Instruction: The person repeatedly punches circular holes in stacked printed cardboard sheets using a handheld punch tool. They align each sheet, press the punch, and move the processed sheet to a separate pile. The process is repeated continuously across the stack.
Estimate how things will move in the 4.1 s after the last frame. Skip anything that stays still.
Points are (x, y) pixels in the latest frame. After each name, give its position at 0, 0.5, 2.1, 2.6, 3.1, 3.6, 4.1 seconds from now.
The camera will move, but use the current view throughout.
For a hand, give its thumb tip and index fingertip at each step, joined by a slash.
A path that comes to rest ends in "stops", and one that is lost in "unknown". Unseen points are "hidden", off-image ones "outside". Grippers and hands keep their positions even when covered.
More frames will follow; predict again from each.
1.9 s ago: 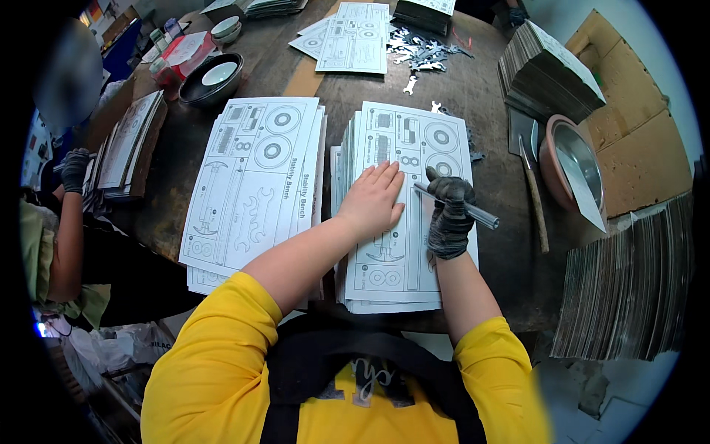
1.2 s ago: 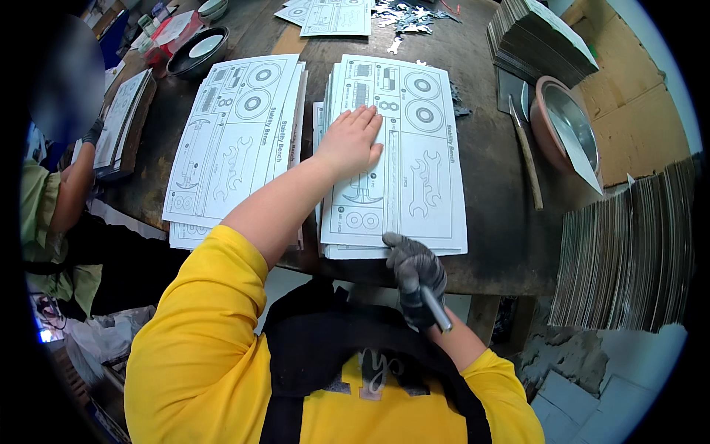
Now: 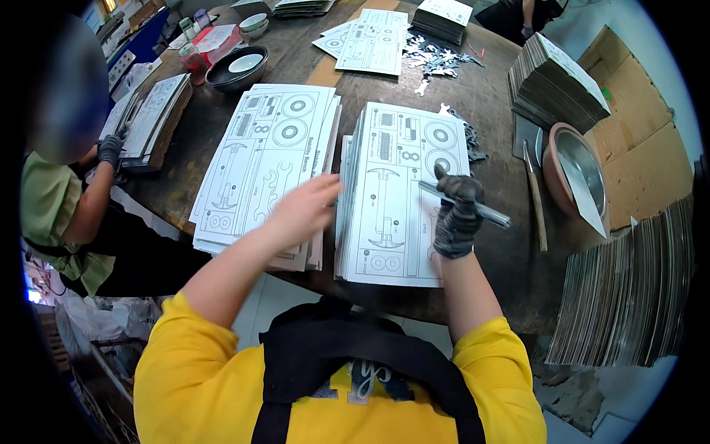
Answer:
metal rod punch tool: (465, 203) (442, 204) (466, 211) (436, 218) (471, 307) (523, 295) (461, 214)
printed cardboard sheet: hidden hidden (409, 189) (409, 189) (409, 189) (391, 195) (247, 186)
left hand: (327, 208)/(337, 184) (397, 191)/(400, 167) (346, 211)/(360, 189) (394, 201)/(397, 176) (404, 231)/(410, 209) (347, 234)/(374, 210) (295, 221)/(310, 198)
right hand: (467, 185)/(454, 200) (424, 191)/(418, 190) (469, 191)/(455, 204) (414, 197)/(408, 189) (485, 288)/(463, 303) (541, 280)/(522, 293) (465, 192)/(452, 207)

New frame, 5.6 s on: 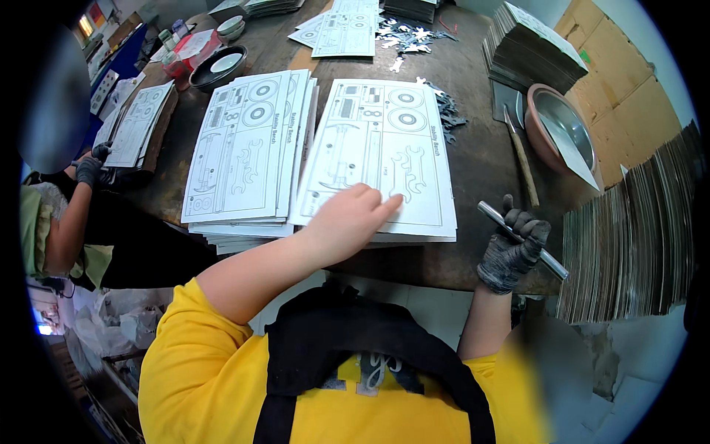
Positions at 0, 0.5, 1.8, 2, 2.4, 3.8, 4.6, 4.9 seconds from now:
metal rod punch tool: (522, 240) (475, 213) (415, 180) (404, 283) (478, 252) (422, 149) (439, 243) (497, 254)
printed cardboard sheet: (377, 150) (288, 105) (237, 140) (237, 140) (237, 140) hidden hidden hidden
left hand: (373, 226)/(398, 204) (247, 172)/(261, 146) (375, 152)/(374, 130) (375, 152)/(375, 130) (387, 201)/(394, 173) (376, 144)/(380, 125) (370, 138)/(371, 119) (391, 240)/(411, 223)
right hand: (544, 225)/(524, 238) (484, 193)/(471, 204) (393, 157)/(389, 160) (386, 240)/(386, 227) (471, 228)/(458, 244) (417, 130)/(412, 149) (433, 223)/(427, 248) (507, 238)/(493, 257)

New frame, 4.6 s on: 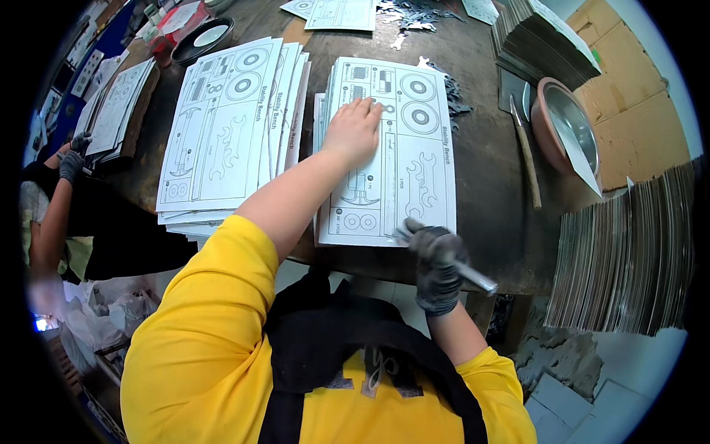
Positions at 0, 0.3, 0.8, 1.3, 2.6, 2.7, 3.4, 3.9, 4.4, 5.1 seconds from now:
metal rod punch tool: (447, 260) (504, 274) (525, 260) (517, 243) (456, 268) (476, 272) (499, 245) (430, 150) (421, 254) (510, 271)
printed cardboard sheet: (393, 144) (394, 146) (388, 149) (220, 130) (225, 122) (225, 122) hidden hidden hidden hidden
printed cardboard sheet: hidden hidden hidden (393, 149) (393, 149) (393, 149) (231, 124) stops
left hand: (375, 124)/(377, 102) (390, 242)/(414, 226) (391, 246)/(411, 230) (206, 218)/(220, 195) (382, 160)/(389, 133) (386, 199)/(400, 171) (209, 208)/(222, 185) (384, 156)/(381, 127) (380, 152)/(379, 125) (389, 240)/(408, 228)
right hand: (444, 239)/(432, 261) (518, 259)/(499, 274) (545, 247)/(523, 260) (534, 227)/(514, 239) (463, 242)/(445, 261) (486, 251)/(466, 267) (512, 232)/(493, 243) (426, 128)/(414, 140) (400, 219)/(394, 223) (527, 256)/(508, 268)

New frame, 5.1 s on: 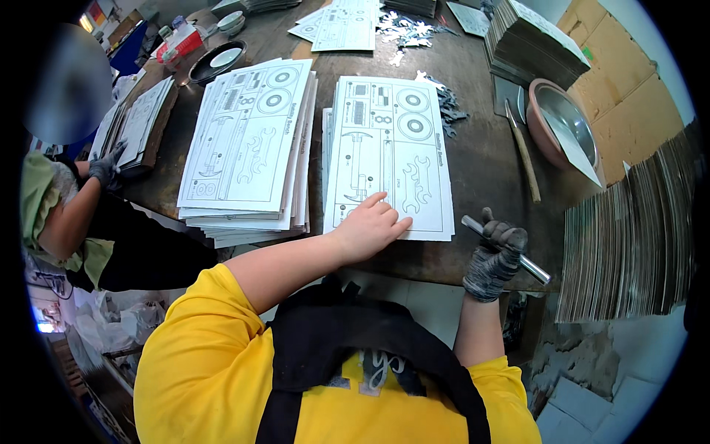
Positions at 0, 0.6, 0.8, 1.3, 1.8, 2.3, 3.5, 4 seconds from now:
metal rod punch tool: (505, 249) (484, 210) (445, 164) (419, 152) (425, 264) (512, 250) (419, 150) (431, 248)
printed cardboard sheet: (387, 152) (242, 136) (245, 133) (245, 133) (245, 133) (245, 133) hidden hidden
printed cardboard sheet: hidden (389, 148) (389, 148) (389, 148) (389, 148) (387, 151) (244, 134) (244, 134)
left hand: (391, 232)/(408, 219) (224, 209)/(236, 191) (362, 177)/(370, 144) (379, 165)/(379, 141) (377, 161)/(378, 138) (384, 226)/(409, 209) (379, 172)/(377, 146) (375, 167)/(375, 143)
right hand: (519, 230)/(504, 247) (494, 189)/(483, 208) (444, 144)/(435, 155) (403, 137)/(400, 141) (401, 232)/(400, 249) (530, 231)/(511, 247) (400, 132)/(397, 139) (417, 225)/(410, 239)

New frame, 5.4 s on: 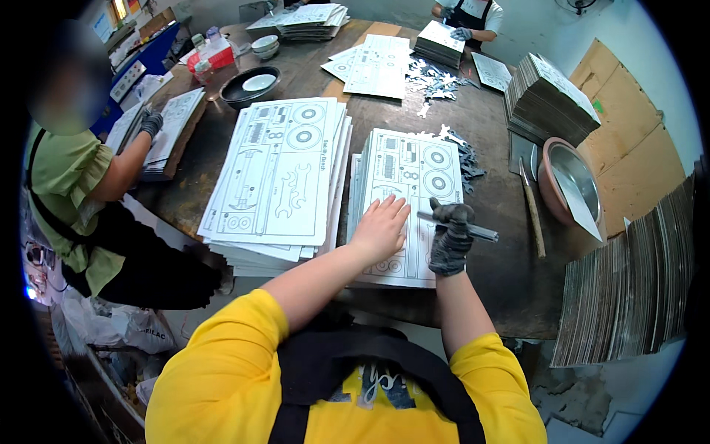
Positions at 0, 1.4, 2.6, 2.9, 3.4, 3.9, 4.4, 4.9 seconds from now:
metal rod punch tool: (458, 225) (505, 317) (443, 208) (437, 289) (487, 301) (518, 295) (455, 217) (435, 234)
printed cardboard sheet: (408, 201) (414, 208) (273, 172) (273, 172) (273, 172) (273, 172) hidden hidden
printed cardboard sheet: hidden hidden (411, 203) (411, 203) (413, 207) (361, 151) (274, 170) (274, 170)
left hand: (400, 233)/(406, 206) (407, 280)/(427, 269) (402, 232)/(403, 210) (400, 231)/(403, 208) (407, 274)/(424, 257) (314, 215)/(338, 191) (390, 247)/(399, 221) (398, 235)/(401, 213)
right hand: (462, 207)/(450, 216) (513, 301)/(499, 309) (432, 192)/(426, 200) (419, 259)/(414, 263) (497, 283)/(479, 297) (531, 279)/(515, 291) (455, 202)/(448, 207) (421, 216)/(416, 211)

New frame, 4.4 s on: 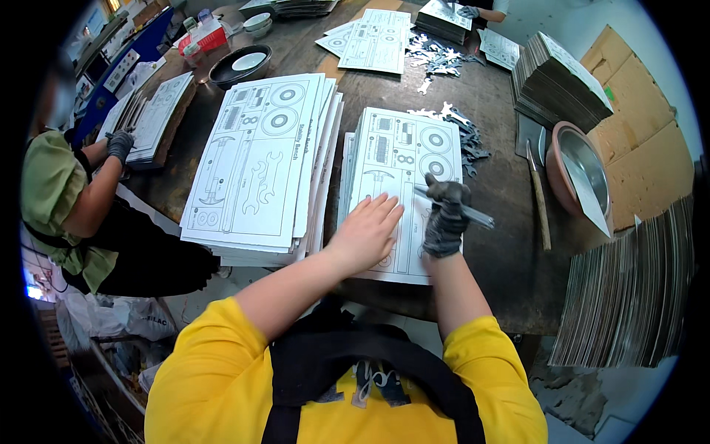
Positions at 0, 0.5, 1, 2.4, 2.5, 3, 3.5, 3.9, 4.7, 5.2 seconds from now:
metal rod punch tool: (454, 205) (432, 223) (456, 298) (444, 193) (442, 195) (421, 319) (502, 308) (517, 295) (478, 247) (442, 192)
printed cardboard sheet: hidden hidden hidden (405, 189) (405, 189) (405, 189) (405, 194) (396, 196) (246, 159) (246, 159)
left hand: (381, 236)/(392, 208) (392, 222)/(395, 198) (396, 234)/(404, 210) (399, 235)/(398, 206) (398, 234)/(398, 207) (393, 227)/(395, 203) (395, 272)/(420, 258) (389, 254)/(414, 232) (373, 262)/(379, 228) (396, 232)/(395, 203)
right hand: (454, 189)/(445, 194) (416, 203)/(410, 197) (465, 281)/(446, 292) (436, 174)/(429, 180) (434, 177)/(426, 181) (408, 291)/(399, 294) (516, 291)/(499, 303) (535, 277)/(520, 291) (494, 227)/(476, 240) (440, 173)/(432, 184)

